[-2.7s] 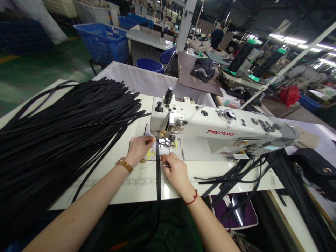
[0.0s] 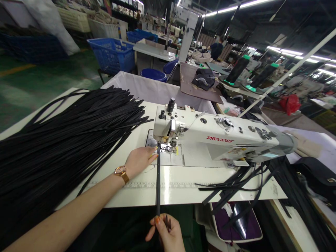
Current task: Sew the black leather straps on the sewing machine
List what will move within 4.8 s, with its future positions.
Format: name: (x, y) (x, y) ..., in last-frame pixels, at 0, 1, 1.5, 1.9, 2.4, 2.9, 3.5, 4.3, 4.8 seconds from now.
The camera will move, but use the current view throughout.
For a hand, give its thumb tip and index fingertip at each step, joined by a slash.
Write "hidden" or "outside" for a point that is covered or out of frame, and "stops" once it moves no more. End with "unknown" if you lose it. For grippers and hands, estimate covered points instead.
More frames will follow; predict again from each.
black leather strap: (158, 182) (159, 182) (159, 183) (159, 184) (160, 183) (160, 181) (160, 182) (153, 172) (152, 170)
small metal thread snips: (167, 223) (171, 220) (170, 219) (169, 220) (171, 220) (173, 217) (184, 210) hidden hidden
left hand: (157, 154)/(157, 149) (158, 154)/(157, 148) (158, 154)/(157, 148) (158, 155)/(157, 148) (159, 155)/(157, 150) (158, 154)/(158, 149) (158, 153)/(157, 149) (150, 146)/(151, 151) (150, 147)/(150, 154)
right hand: (157, 215)/(151, 222) (160, 213)/(154, 224) (160, 212)/(154, 224) (160, 212)/(153, 224) (162, 213)/(155, 223) (165, 207)/(157, 217) (175, 203)/(173, 210) (166, 138)/(168, 136) unknown

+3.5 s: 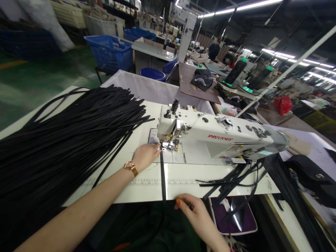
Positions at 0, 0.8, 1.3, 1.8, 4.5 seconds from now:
black leather strap: (163, 178) (157, 169) (156, 168) (156, 168) (164, 179)
small metal thread snips: (188, 204) hidden hidden hidden (184, 221)
left hand: (161, 151)/(159, 148) (153, 145)/(154, 149) (153, 146)/(153, 152) (148, 140)/(149, 145) (134, 160)/(135, 165)
right hand: (179, 197)/(177, 204) (168, 137)/(170, 135) unknown

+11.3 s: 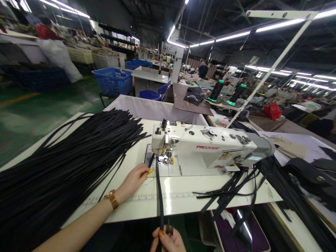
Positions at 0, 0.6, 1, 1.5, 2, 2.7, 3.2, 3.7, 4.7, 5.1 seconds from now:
black leather strap: (160, 189) (160, 187) (160, 188) (156, 187) (153, 180) (153, 173) (154, 174) (154, 174) (153, 177) (153, 177)
small metal thread snips: hidden (170, 215) (170, 220) (168, 231) (161, 206) (150, 192) (147, 195) (144, 194) (146, 198) (146, 198)
left hand: (148, 172)/(151, 174) (143, 190)/(147, 194) (141, 205)/(145, 204) (140, 212)/(145, 199) (138, 209)/(144, 199) (137, 201)/(142, 200) (138, 202)/(142, 199) (138, 200)/(141, 204) stops

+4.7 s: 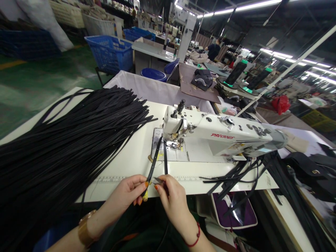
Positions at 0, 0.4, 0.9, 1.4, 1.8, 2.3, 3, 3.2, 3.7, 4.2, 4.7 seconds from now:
small metal thread snips: (159, 182) (158, 182) (157, 179) (157, 175) (159, 183) (157, 181) (158, 180) (157, 180) (156, 182) (162, 179) (160, 182)
right hand: (159, 186)/(157, 181) (158, 186)/(156, 181) (154, 181)/(155, 181) (159, 177)/(157, 178) (160, 188)/(159, 183) (157, 186)/(157, 181) (158, 185)/(157, 180) (158, 185)/(156, 180) (156, 186)/(155, 184) (159, 182)/(159, 183) (157, 185)/(156, 183)

